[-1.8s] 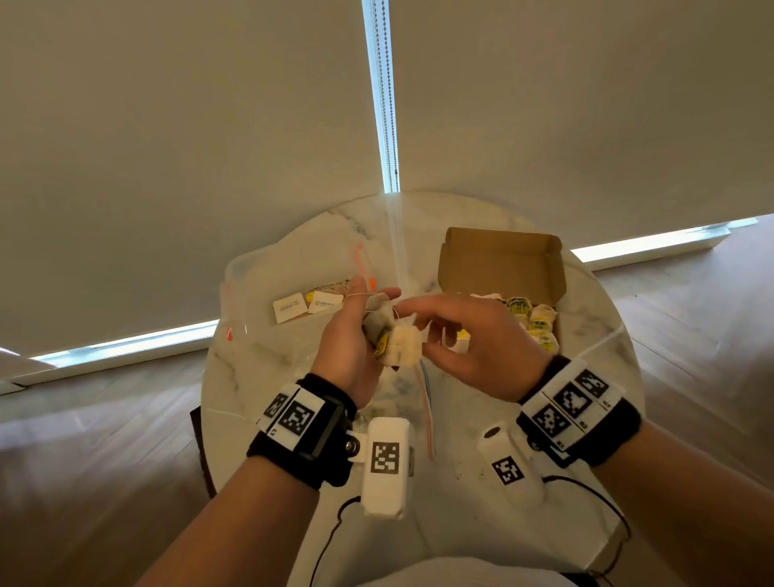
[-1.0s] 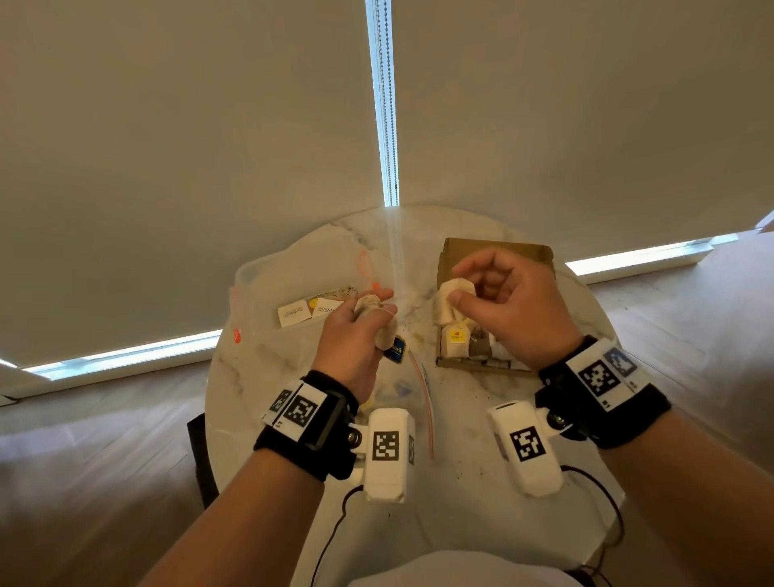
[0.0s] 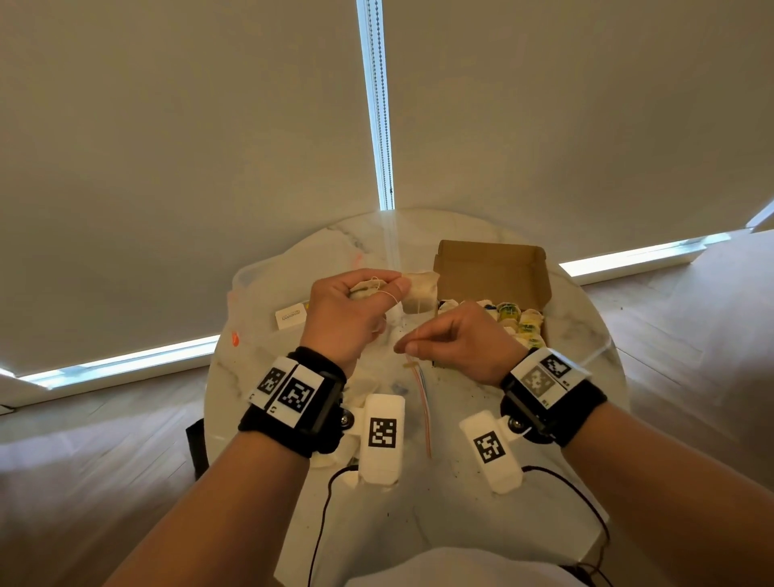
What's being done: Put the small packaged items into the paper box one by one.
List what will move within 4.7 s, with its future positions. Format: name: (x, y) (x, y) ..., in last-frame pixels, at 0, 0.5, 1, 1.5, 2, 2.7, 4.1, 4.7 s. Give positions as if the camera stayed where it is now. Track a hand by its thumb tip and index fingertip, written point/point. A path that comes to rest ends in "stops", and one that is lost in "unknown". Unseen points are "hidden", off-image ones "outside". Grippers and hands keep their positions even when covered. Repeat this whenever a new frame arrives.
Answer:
tea bag with yellow tag: (420, 293) (416, 284) (419, 309) (415, 314) (410, 314) (387, 305) (440, 321) (519, 337)
tea bag with blue tag: (366, 288) (363, 287) (369, 305) (370, 305) (376, 311) (382, 326) (381, 322) (378, 317)
left hand: (403, 283)/(401, 281) (401, 281)/(401, 281) (405, 302)/(406, 303) (408, 300)/(407, 302) (418, 306)/(411, 304) (423, 327)/(412, 332) (421, 320)/(417, 318) (410, 306)/(406, 313)
right hand: (408, 347)/(399, 340) (425, 354)/(412, 345) (424, 269)/(418, 262) (430, 284)/(423, 283) (422, 297)/(419, 293) (398, 279)/(395, 282) (442, 308)/(439, 303) (520, 329)/(520, 323)

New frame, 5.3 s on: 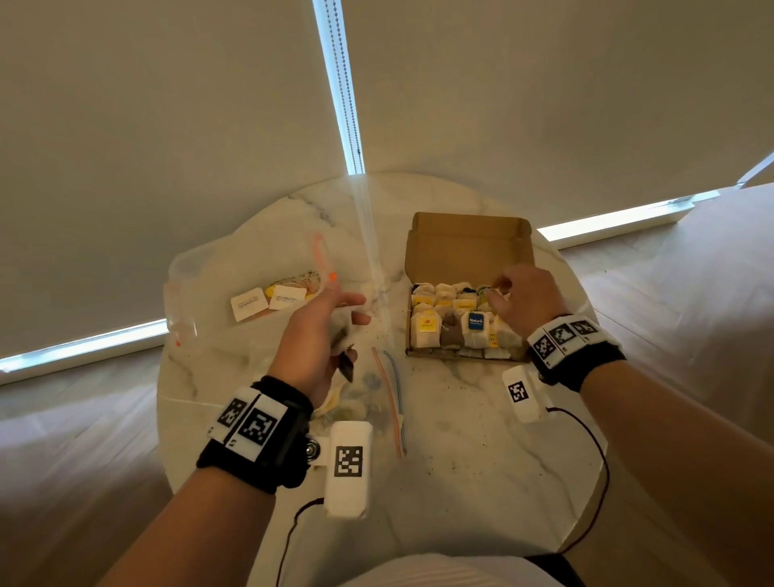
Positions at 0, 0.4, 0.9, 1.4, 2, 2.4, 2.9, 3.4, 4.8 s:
tea bag with blue tag: (341, 333) (341, 335) (346, 350) (362, 341) (373, 352) (462, 283) (495, 329) stops
clear zip bag of tea bags: (357, 397) (357, 397) (357, 397) (357, 397) (357, 397) (357, 397) (357, 397) (313, 429) (349, 397)
left hand: (332, 278)/(365, 302) (336, 311)/(352, 291) (346, 321)/(367, 309) (351, 333)/(368, 321) (366, 350)/(380, 336) (359, 336)/(367, 322) (323, 351)/(332, 340) (281, 385)/(254, 371) (290, 435)/(284, 444)
right hand: (484, 293)/(491, 288) (353, 352)/(357, 333) (361, 358)/(343, 338) (368, 333)/(369, 322) (371, 342)/(377, 330) (470, 277)/(473, 271) (493, 326)/(501, 321) (364, 357)/(379, 379) (433, 406)/(432, 406)

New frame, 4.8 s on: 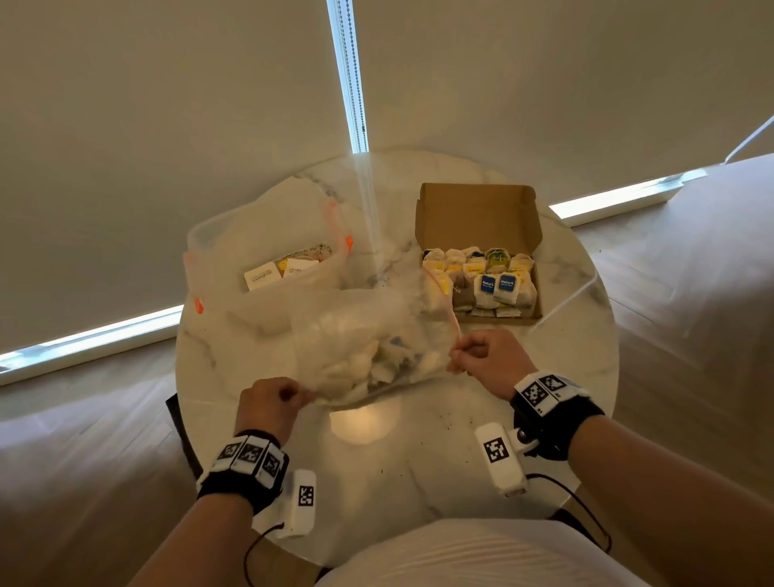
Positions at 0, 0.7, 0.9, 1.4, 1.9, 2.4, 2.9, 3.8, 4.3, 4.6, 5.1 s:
clear zip bag of tea bags: (373, 347) (383, 353) (383, 361) (393, 377) (390, 378) (391, 381) (400, 407) (420, 457) stops
plain white tea bag: hidden hidden hidden hidden hidden (422, 366) (460, 326) (409, 323) (395, 318) (395, 313) (445, 254)
tea bag with blue and yellow tag: hidden hidden hidden hidden hidden hidden (467, 331) (412, 343) (402, 347) (401, 344) (405, 329)
left hand: (313, 394)/(307, 402) (302, 369)/(307, 366) (308, 395)/(312, 394) (407, 350)/(399, 346) (386, 370)/(391, 366) (388, 369)/(389, 360) (406, 371)/(402, 348) (407, 310)/(433, 302) (392, 340)/(425, 305) (362, 267)/(429, 291) (393, 330)/(412, 296)
right hand: (451, 357)/(450, 357) (443, 360)/(442, 363) (441, 363)/(438, 365) (408, 392)/(399, 390) (425, 401)/(386, 360) (423, 379)/(413, 362) (448, 348)/(440, 318) (422, 312)/(416, 299) (427, 313)/(399, 301) (381, 331)/(378, 309) (444, 245)/(434, 248)

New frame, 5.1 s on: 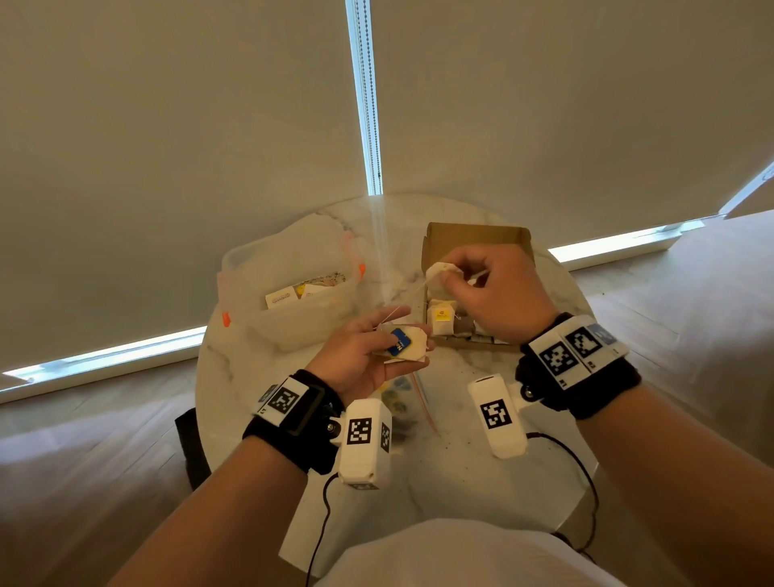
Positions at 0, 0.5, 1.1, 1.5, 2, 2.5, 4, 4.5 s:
plain white tea bag: (441, 277) (401, 331) (417, 324) (401, 313) (406, 313) (401, 313) (496, 315) (495, 313)
tea bag with blue and yellow tag: (406, 343) (404, 331) (402, 318) (404, 333) (402, 334) (408, 334) (392, 321) (399, 325)
left hand: (396, 343)/(413, 314) (386, 311)/(403, 308) (391, 310)/(407, 295) (385, 302)/(404, 290) (383, 307)/(400, 286) (383, 303)/(403, 288) (392, 321)/(391, 305) (403, 319)/(400, 308)
right hand: (441, 269)/(432, 272) (416, 313)/(414, 309) (422, 306)/(426, 303) (418, 306)/(425, 298) (411, 304)/(417, 295) (417, 300)/(416, 297) (499, 314)/(490, 305) (497, 291)/(495, 288)

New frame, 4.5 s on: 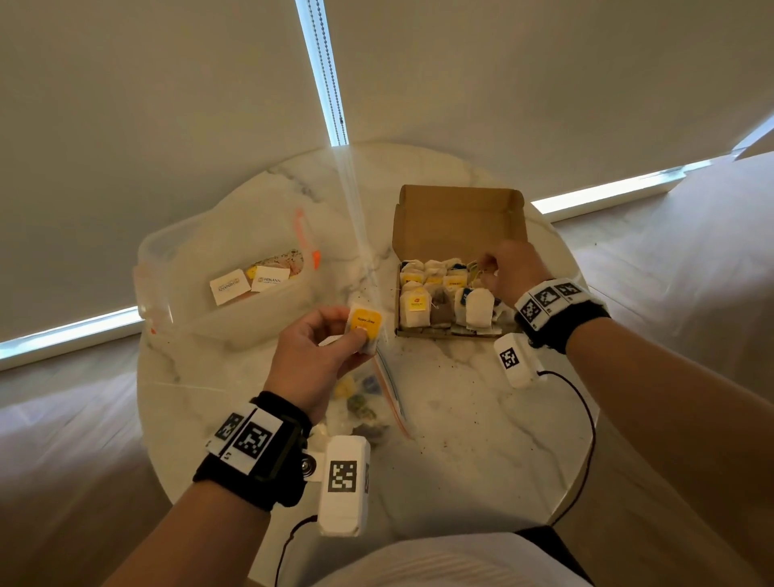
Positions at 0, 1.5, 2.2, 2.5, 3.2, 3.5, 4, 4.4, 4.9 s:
clear zip bag of tea bags: (360, 399) (359, 412) (358, 413) (358, 414) (353, 422) (358, 433) (375, 453) stops
tea bag with blue and yellow tag: (364, 326) (453, 304) stops
tangled bunch of tea bags: hidden hidden hidden hidden (399, 377) (420, 367) (433, 337) (397, 324) (393, 321)
left hand: (363, 331)/(360, 316) (342, 401)/(348, 398) (350, 395)/(354, 395) (349, 395)/(349, 399) (339, 401)/(344, 390) (364, 404)/(361, 383) (424, 393)/(408, 340) (417, 371)/(416, 354) (319, 309)/(397, 322)
right hand: (482, 275)/(480, 270) (376, 428)/(354, 376) (368, 419)/(351, 386) (360, 407)/(353, 396) (407, 372)/(403, 362) (421, 366)/(412, 347) (436, 327)/(430, 299) (401, 308)/(396, 285) (400, 320)/(393, 293)

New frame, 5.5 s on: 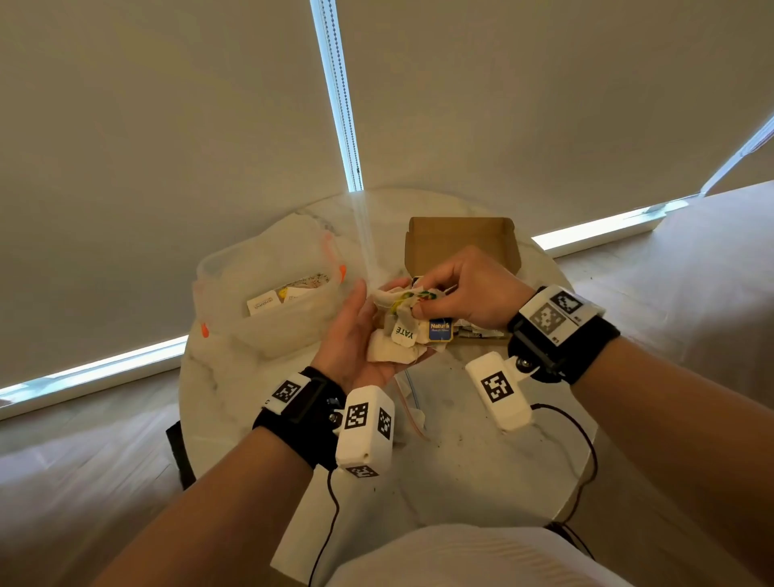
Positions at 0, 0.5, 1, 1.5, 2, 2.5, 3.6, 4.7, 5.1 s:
tangled bunch of tea bags: (408, 322) (400, 316) (390, 311) (394, 311) (395, 313) (399, 324) (404, 333) (362, 318) (347, 321)
white tea bag with green tag: hidden hidden (390, 291) (399, 294) (406, 297) (439, 253) (407, 306) (442, 266) (459, 258)
left hand: (369, 280)/(409, 284) (393, 303)/(405, 293) (379, 300)/(394, 292) (390, 306)/(396, 293) (408, 321)/(402, 295) (404, 330)/(398, 300) (410, 329)/(390, 286) (362, 310)/(366, 297) (353, 311)/(356, 293)
right hand: (412, 312)/(407, 301) (396, 301)/(410, 286) (424, 302)/(428, 300) (418, 296)/(417, 296) (401, 294)/(407, 291) (432, 244)/(432, 236) (400, 297)/(391, 293) (451, 250)/(447, 246) (462, 236)/(458, 233)

